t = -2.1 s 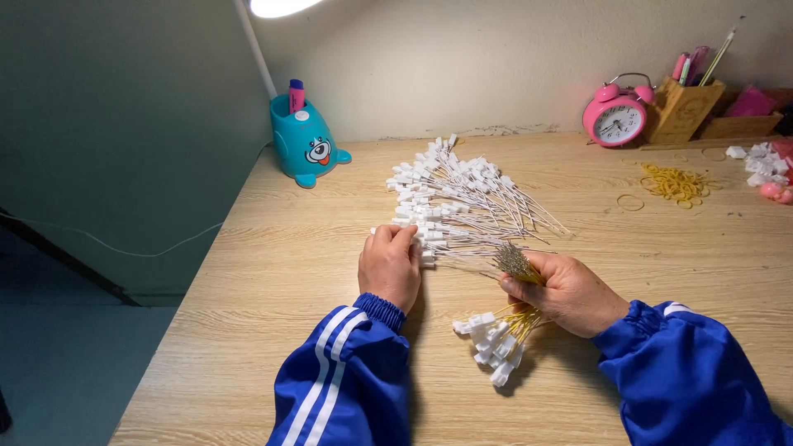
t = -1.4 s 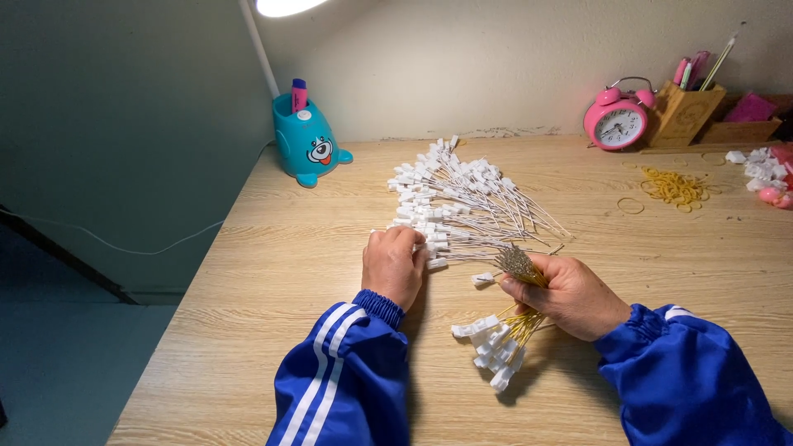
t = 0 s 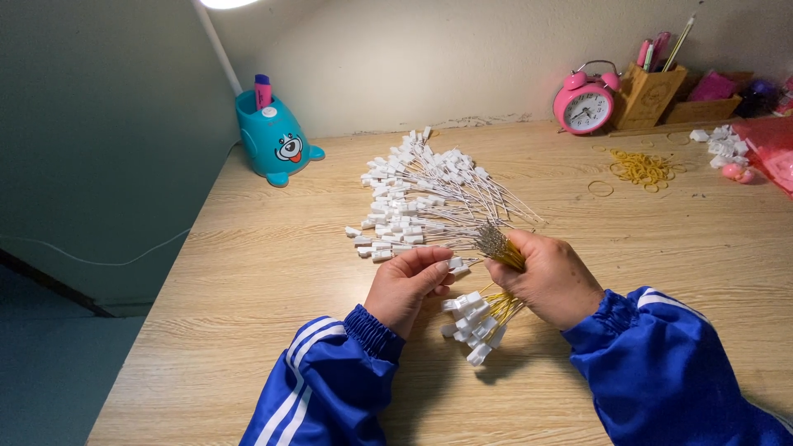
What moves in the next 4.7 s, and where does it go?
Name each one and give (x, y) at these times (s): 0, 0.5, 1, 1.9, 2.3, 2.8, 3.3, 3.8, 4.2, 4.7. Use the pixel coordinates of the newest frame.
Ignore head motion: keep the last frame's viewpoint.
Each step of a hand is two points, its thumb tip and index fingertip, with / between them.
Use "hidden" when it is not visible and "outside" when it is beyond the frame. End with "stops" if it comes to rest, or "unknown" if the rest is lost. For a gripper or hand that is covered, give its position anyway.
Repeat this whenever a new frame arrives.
white wire with connector: (460, 265) (463, 268) (467, 276) (468, 276) (467, 288) hidden hidden hidden hidden hidden
left hand: (448, 266)/(449, 252) (457, 270)/(457, 256) (462, 277)/(463, 263) (464, 277)/(466, 263) (460, 286)/(465, 276) (470, 269)/(469, 260) (457, 269)/(461, 273) (462, 279)/(460, 256) (448, 266)/(449, 256) (440, 249)/(455, 254)
right hand: (491, 266)/(496, 263) (487, 277)/(496, 275) (491, 284)/(493, 285) (491, 282)/(490, 283) (480, 273)/(479, 276) (479, 283)/(478, 287) (479, 281)/(484, 285) (481, 281)/(486, 284) (484, 276)/(491, 282) (482, 260)/(490, 264)

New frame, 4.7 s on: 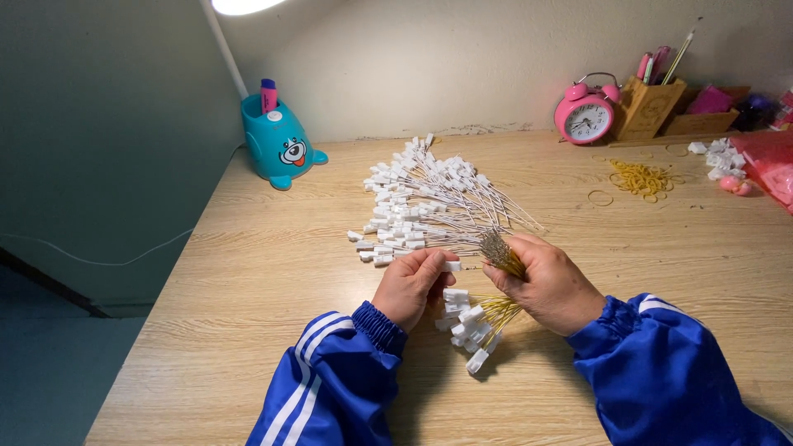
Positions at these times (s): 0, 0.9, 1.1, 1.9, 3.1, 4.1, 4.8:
white wire with connector: (455, 266) (458, 268) (458, 268) (459, 270) (467, 277) hidden hidden
left hand: (442, 255)/(456, 260) (449, 254)/(461, 263) (449, 254)/(461, 263) (452, 255)/(464, 264) (461, 261)/(471, 267) (474, 267)/(472, 260) (393, 247)/(396, 236)
right hand: (484, 267)/(491, 271) (482, 270)/(497, 266) (481, 271)/(496, 267) (485, 274)/(500, 272) (482, 282)/(496, 283) (474, 287)/(475, 290) (487, 276)/(485, 278)

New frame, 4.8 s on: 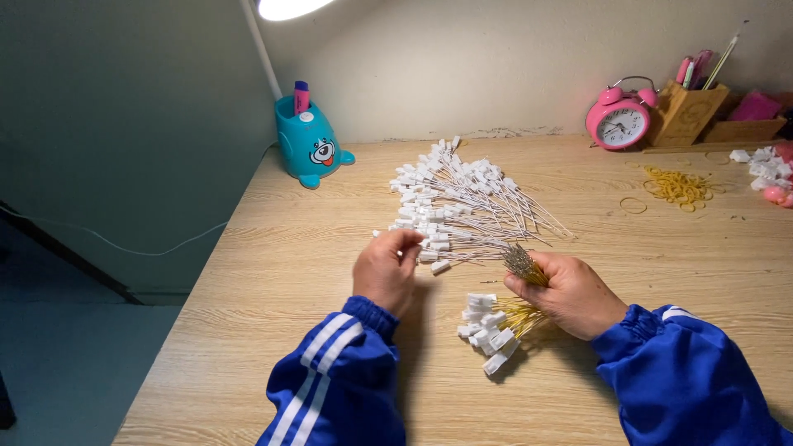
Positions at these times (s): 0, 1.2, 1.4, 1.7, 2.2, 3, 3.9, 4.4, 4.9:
white wire with connector: (442, 266) (472, 269) (472, 270) (473, 271) (473, 272) (474, 273) (488, 277) (489, 279) hidden
left hand: (417, 248)/(421, 237) (469, 279)/(471, 261) (472, 279)/(472, 261) (475, 280)/(476, 262) (477, 281)/(477, 263) (475, 282)/(477, 263) (493, 287)/(491, 270) (495, 285)/(493, 271) (483, 305)/(485, 294)
right hand: (512, 280)/(509, 282) (507, 278)/(517, 283) (510, 276)/(522, 279) (507, 280)/(525, 278) (506, 283)/(522, 278) (509, 282)/(522, 277) (507, 282)/(522, 284) (505, 287)/(517, 286) (512, 276)/(512, 280)

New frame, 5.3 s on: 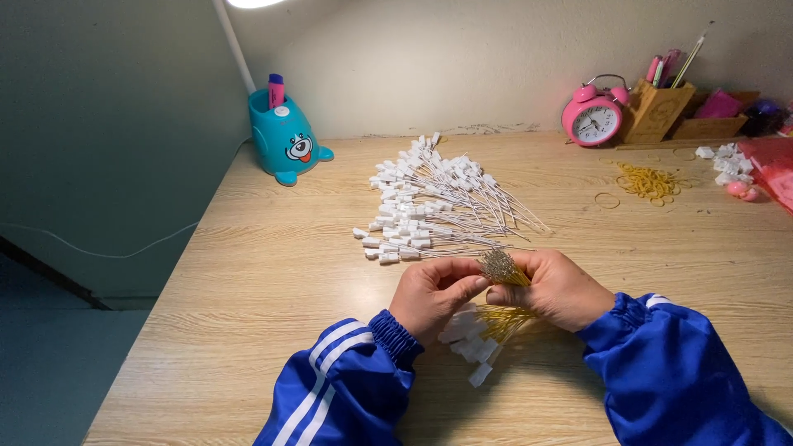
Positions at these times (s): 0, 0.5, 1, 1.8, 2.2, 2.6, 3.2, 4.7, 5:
bundle of yellow wires with white connectors: (499, 318) (500, 317) (502, 318) (499, 304) (506, 320) (504, 323) (506, 325) (515, 335) (515, 334)
left hand: (494, 280)/(489, 265) (494, 282)/(485, 265) (485, 266)/(473, 244) (405, 260)/(406, 246) (362, 245)/(371, 223) (372, 244)/(375, 239) (373, 249)/(375, 248) (462, 276)/(468, 265) (463, 280)/(470, 267)
right hand: (481, 294)/(477, 282) (486, 290)/(484, 292) (490, 283)/(490, 290) (493, 271)/(491, 271) (490, 278)/(493, 283) (491, 281)/(494, 286) (490, 283)/(491, 287) (499, 287)/(508, 292) (500, 289)/(507, 290)

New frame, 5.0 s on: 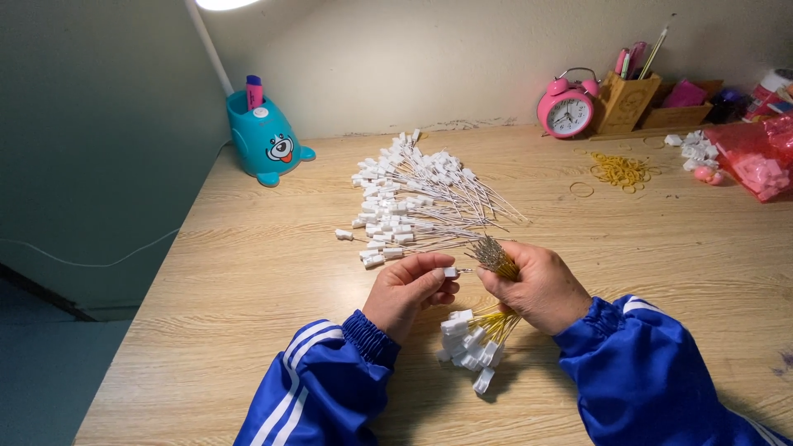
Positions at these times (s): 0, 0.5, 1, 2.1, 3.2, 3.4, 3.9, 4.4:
left hand: (444, 272)/(450, 259) (451, 277)/(455, 261) (456, 284)/(459, 267) (458, 286)/(461, 269) (467, 273)/(462, 255) (466, 268)/(461, 259) (464, 267)/(461, 269) (452, 267)/(456, 271)
right hand: (479, 279)/(486, 279) (480, 281)/(488, 284) (476, 285)/(483, 287) (471, 283)/(481, 291) (469, 282)/(471, 284) (469, 289)/(465, 286) (469, 292)/(465, 286) (475, 279)/(475, 275)

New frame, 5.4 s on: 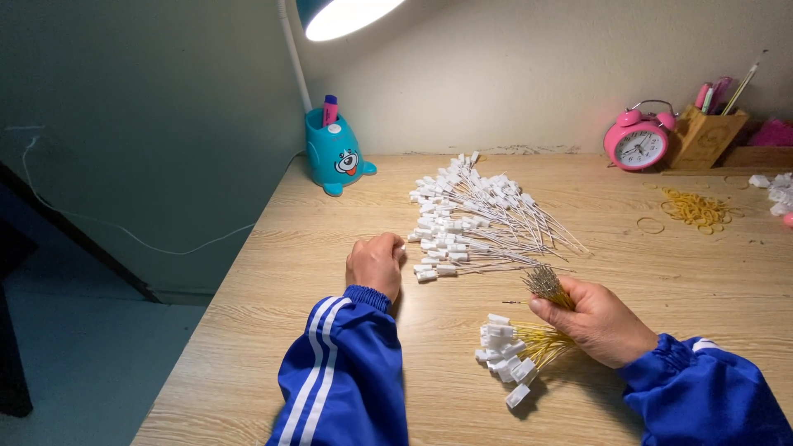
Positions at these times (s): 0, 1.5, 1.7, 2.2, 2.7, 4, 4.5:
white wire with connector: (403, 244) (506, 298) (507, 298) (511, 304) (513, 304) hidden hidden
left hand: (397, 246)/(400, 250) (502, 298)/(500, 291) (502, 297)/(501, 289) (508, 303)/(505, 295) (511, 304)/(508, 296) (496, 288)/(500, 293) (513, 298)/(511, 302)
right hand: (533, 305)/(542, 314) (537, 305)/(535, 296) (532, 307)/(530, 304) (526, 305)/(530, 307) (527, 308)/(533, 311) (533, 303)/(529, 300) (526, 307)/(526, 311)

